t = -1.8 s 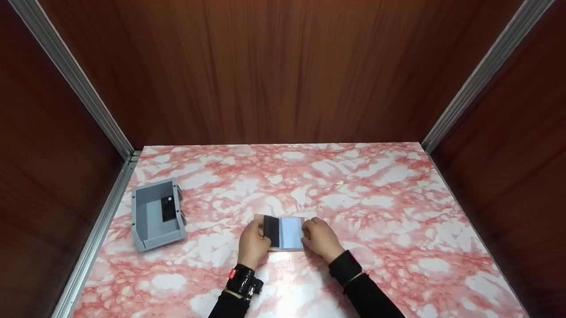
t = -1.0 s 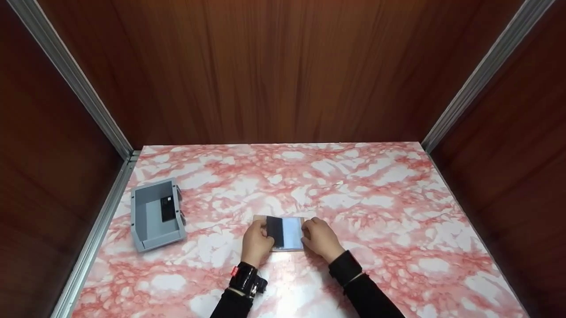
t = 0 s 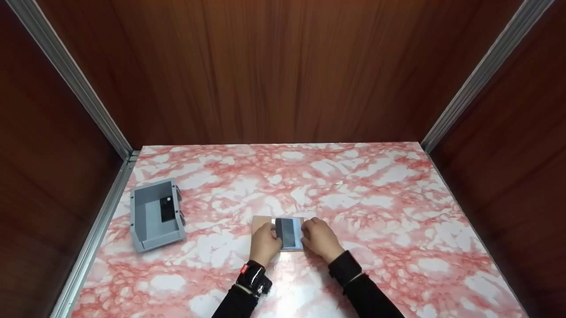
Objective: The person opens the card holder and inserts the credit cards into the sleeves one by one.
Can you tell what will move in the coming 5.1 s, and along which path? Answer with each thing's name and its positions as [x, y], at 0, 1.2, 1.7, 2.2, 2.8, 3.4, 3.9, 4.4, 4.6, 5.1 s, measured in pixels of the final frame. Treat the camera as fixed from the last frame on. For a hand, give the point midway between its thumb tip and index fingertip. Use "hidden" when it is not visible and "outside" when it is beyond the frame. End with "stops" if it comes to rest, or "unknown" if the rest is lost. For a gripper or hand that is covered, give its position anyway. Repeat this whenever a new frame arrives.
left hand: [281, 231] [282, 228] [271, 220] [260, 217] [258, 221] stops

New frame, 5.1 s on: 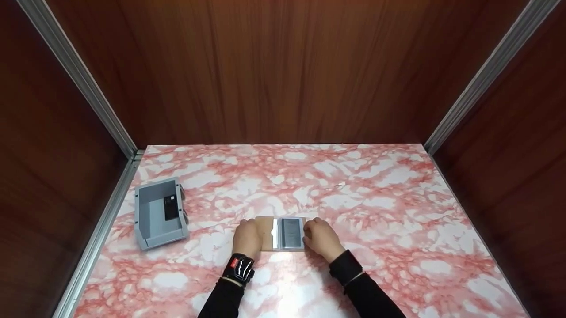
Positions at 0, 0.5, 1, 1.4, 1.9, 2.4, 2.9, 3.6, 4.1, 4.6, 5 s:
right hand: [310, 232] [306, 220] [301, 216] [300, 218] [300, 219] [300, 218] [300, 218] [299, 215] stops

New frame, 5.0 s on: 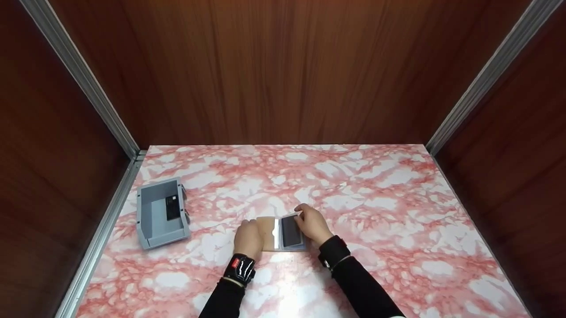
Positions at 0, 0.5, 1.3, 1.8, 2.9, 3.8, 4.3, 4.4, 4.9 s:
black credit card: [291, 231] [288, 231] [279, 232] [275, 232] stops
right hand: [300, 211] [298, 211] [287, 210] [279, 210] [281, 210] [303, 215] [305, 224] stops

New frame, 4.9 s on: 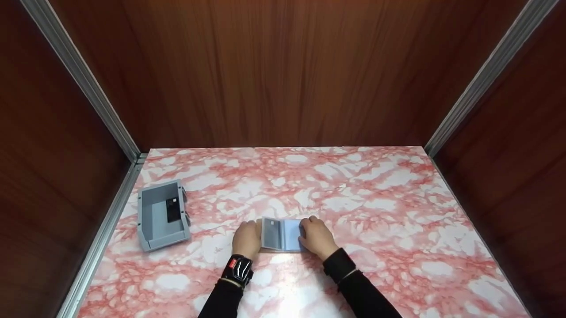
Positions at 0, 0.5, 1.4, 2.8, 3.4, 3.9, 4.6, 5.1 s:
left hand: [261, 228] [260, 230] [238, 212] [178, 202] [178, 203] [177, 206] stops

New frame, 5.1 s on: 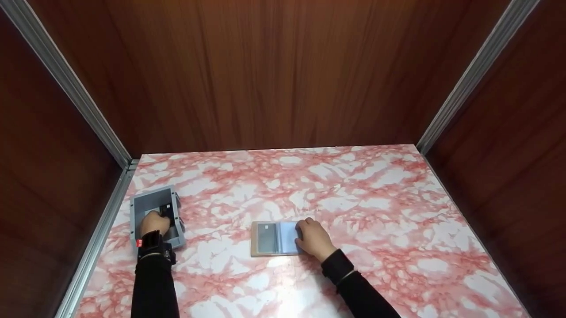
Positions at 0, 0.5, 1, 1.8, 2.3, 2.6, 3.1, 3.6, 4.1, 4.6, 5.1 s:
black credit card: [166, 213] [166, 213] [165, 212] [166, 209] [163, 208] [162, 205] [160, 199] [167, 189] [185, 182] [210, 187] [230, 196]
left hand: [168, 216] [167, 215] [167, 214] [166, 213] [162, 213] [160, 209] [158, 202] [164, 194] [181, 187] [204, 193] [224, 199]

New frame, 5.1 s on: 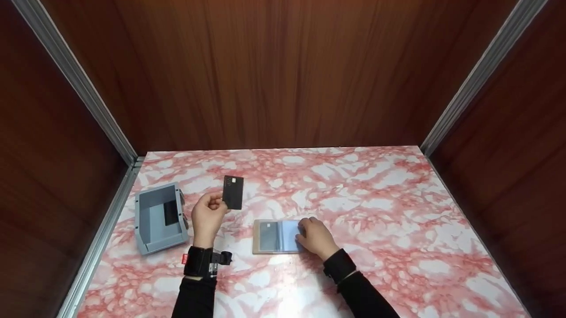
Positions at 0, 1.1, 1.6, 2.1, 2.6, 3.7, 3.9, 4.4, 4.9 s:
black credit card: [233, 193] [267, 208] [279, 213] [281, 210] [282, 210] [287, 223] [288, 227] [287, 232] [286, 234]
left hand: [227, 196] [261, 211] [273, 215] [275, 215] [277, 215] [262, 221] [261, 224] [261, 230] [260, 231]
right hand: [303, 228] [293, 210] [291, 209] [293, 207] [293, 205] [298, 215] [298, 220] [297, 224] [296, 225]

